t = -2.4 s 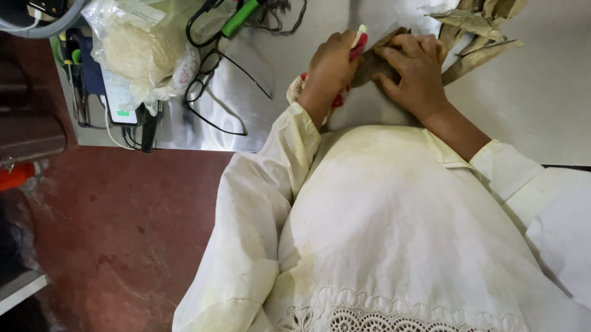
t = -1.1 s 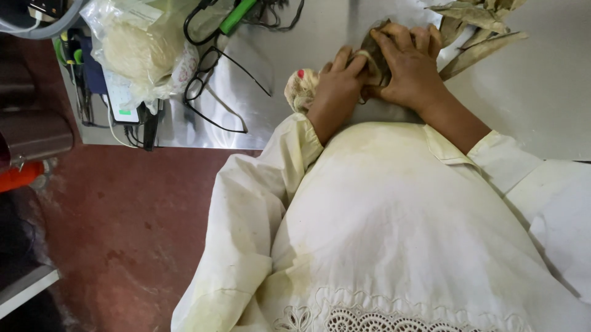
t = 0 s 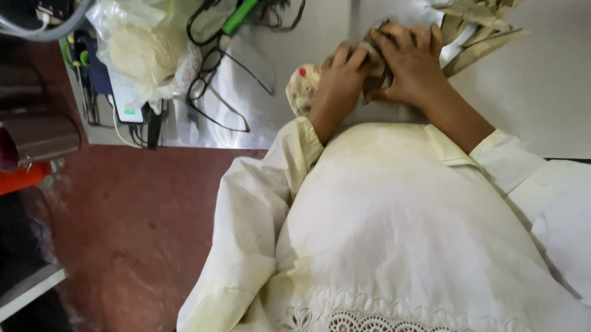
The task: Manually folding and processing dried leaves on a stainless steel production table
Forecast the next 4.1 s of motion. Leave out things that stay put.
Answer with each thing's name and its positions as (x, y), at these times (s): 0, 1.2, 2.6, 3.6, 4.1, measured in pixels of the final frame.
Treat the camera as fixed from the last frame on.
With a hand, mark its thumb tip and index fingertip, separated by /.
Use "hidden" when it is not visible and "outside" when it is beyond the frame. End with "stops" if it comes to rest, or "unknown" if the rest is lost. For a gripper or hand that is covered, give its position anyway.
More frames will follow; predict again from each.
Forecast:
red and cream patterned cloth: (314, 82) (324, 83) (317, 62) (337, 87) (333, 85)
dried brown leaf: (377, 59) (376, 64) (374, 69) (389, 67) (382, 65)
left hand: (370, 83)/(370, 67) (338, 75)/(354, 59) (363, 42)/(369, 27) (347, 71)/(359, 67) (358, 76)/(362, 55)
right hand: (365, 103)/(372, 33) (371, 105)/(368, 57) (372, 109)/(366, 77) (370, 90)/(360, 87) (375, 72)/(378, 65)

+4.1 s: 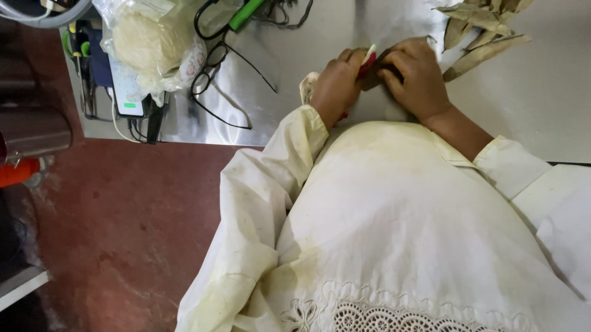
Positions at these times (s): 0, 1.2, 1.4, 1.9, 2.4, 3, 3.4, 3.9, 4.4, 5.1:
red and cream patterned cloth: (337, 83) (324, 84) (323, 83) (323, 81) (324, 81) (324, 73) (323, 61) (325, 66) (316, 71) (324, 82)
dried brown leaf: (388, 63) (385, 48) (384, 50) (385, 50) (386, 52) (388, 55) (387, 60) (390, 55) (383, 59) (390, 51)
left hand: (363, 74)/(367, 53) (370, 87)/(375, 77) (367, 86)/(373, 76) (371, 84)/(378, 73) (370, 84)/(378, 71) (375, 72)/(380, 58) (383, 52)/(386, 35) (377, 73)/(382, 57) (368, 81)/(375, 57) (378, 98)/(381, 86)
right hand: (381, 70)/(384, 63) (387, 75)/(391, 33) (388, 78)/(390, 34) (389, 80)/(389, 33) (393, 80)/(391, 39) (387, 84)/(397, 52) (385, 86)/(398, 51) (388, 86)/(397, 35) (374, 84)/(372, 47) (394, 80)/(389, 34)

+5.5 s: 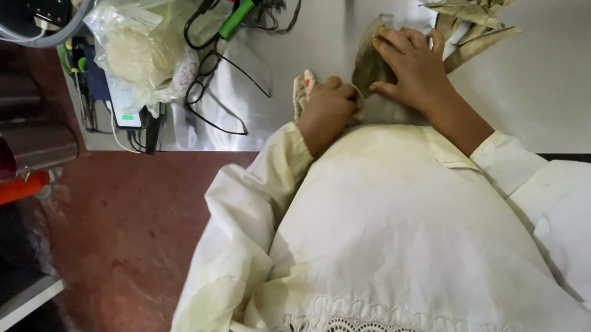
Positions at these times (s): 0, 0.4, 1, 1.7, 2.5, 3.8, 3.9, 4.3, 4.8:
red and cream patterned cloth: (310, 94) (313, 88) (310, 75) (312, 73) (310, 85) (318, 65) (311, 83) stops
dried brown leaf: (369, 57) (366, 48) (372, 55) (365, 55) (374, 69) (380, 69) (381, 67) (378, 63) (376, 62)
left hand: (355, 114)/(354, 103) (307, 78)/(323, 51) (347, 69)/(355, 54) (307, 73)/(307, 46) (360, 78)/(372, 66) (342, 60)/(360, 45) (355, 79)/(370, 68) (359, 101)/(376, 87) (365, 96)/(374, 86)
right hand: (373, 91)/(375, 42) (374, 98)/(378, 58) (380, 103)/(372, 72) (366, 83)/(376, 65) (384, 71)/(384, 52) (383, 82)/(385, 41) stops

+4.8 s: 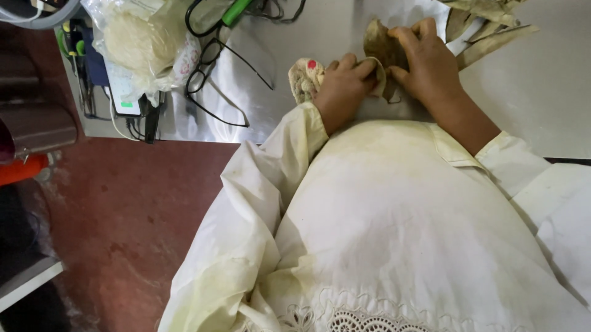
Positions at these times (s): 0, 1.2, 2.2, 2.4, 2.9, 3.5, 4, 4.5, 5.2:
red and cream patterned cloth: (316, 79) (330, 82) (318, 79) (323, 80) (329, 82) (334, 69) (329, 75) (338, 75) (337, 73)
left hand: (369, 90)/(379, 80) (323, 85)/(341, 64) (326, 81)/(349, 74) (327, 72)/(342, 60) (326, 77)/(330, 56) (346, 53)/(348, 51) (361, 51)/(371, 49) (366, 43)/(370, 42) (357, 45)/(372, 38)
right hand: (391, 73)/(393, 33) (387, 67)/(394, 33) (247, 252)/(214, 230) (340, 247)/(302, 222) (392, 67)/(378, 58) (380, 68)/(369, 54) (386, 67)/(373, 64) (380, 66)/(367, 56) (381, 67)/(369, 56)

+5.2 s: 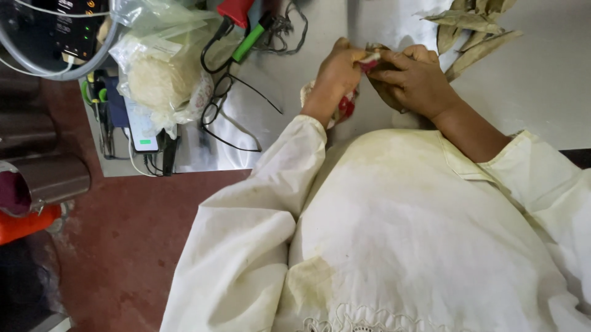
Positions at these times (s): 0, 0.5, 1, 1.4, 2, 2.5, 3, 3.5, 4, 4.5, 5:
red and cream patterned cloth: (343, 92) (343, 91) (342, 93) (343, 93) (344, 91) (346, 90) (341, 80) (342, 90) (332, 89) (338, 84) (345, 81)
left hand: (358, 65)/(371, 58) (359, 65)/(371, 59) (361, 64)/(370, 62) (359, 65)/(368, 60) (366, 62)/(377, 61) (378, 63)/(376, 63) (349, 39)/(361, 36) (357, 63)/(366, 58) (366, 67)/(385, 58) (363, 60)/(380, 47) (357, 51)/(374, 41)
right hand: (384, 81)/(371, 73) (385, 81)/(371, 72) (387, 84)/(372, 74) (386, 82)/(370, 73) (379, 82)/(372, 74) (383, 86)/(371, 76) (385, 82)/(373, 71) (384, 87)/(387, 37) (383, 86)/(389, 33) (383, 85)/(390, 34) (383, 84)/(390, 38)

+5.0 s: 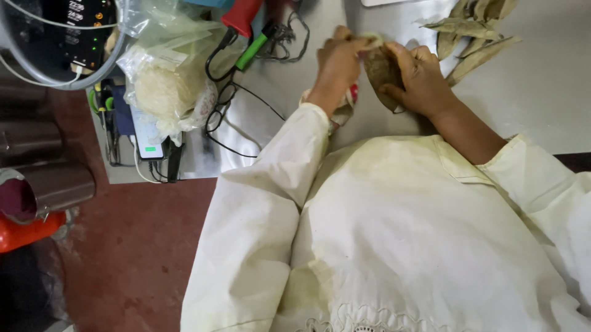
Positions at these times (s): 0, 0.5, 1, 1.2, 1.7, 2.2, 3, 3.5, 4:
red and cream patterned cloth: (344, 87) (326, 100) (325, 99) (323, 105) (321, 104) (329, 113) (332, 109) (324, 109) (326, 103)
dried brown leaf: (383, 75) (384, 74) (385, 75) (380, 74) (378, 73) (373, 72) (364, 78) stops
left hand: (354, 58)/(371, 47) (370, 96)/(381, 88) (373, 86)/(376, 75) (374, 100)/(376, 91) (367, 94)/(379, 87) (366, 112)/(370, 107) (341, 91)/(345, 87) (361, 87)/(363, 79) (357, 78)/(365, 73)
right hand: (381, 90)/(386, 45) (393, 103)/(379, 61) (394, 103)/(378, 62) (385, 101)/(381, 58) (379, 116)/(378, 57) (379, 114)/(376, 57) (386, 95)/(372, 80) (387, 98)/(375, 83) (385, 96)/(367, 76)

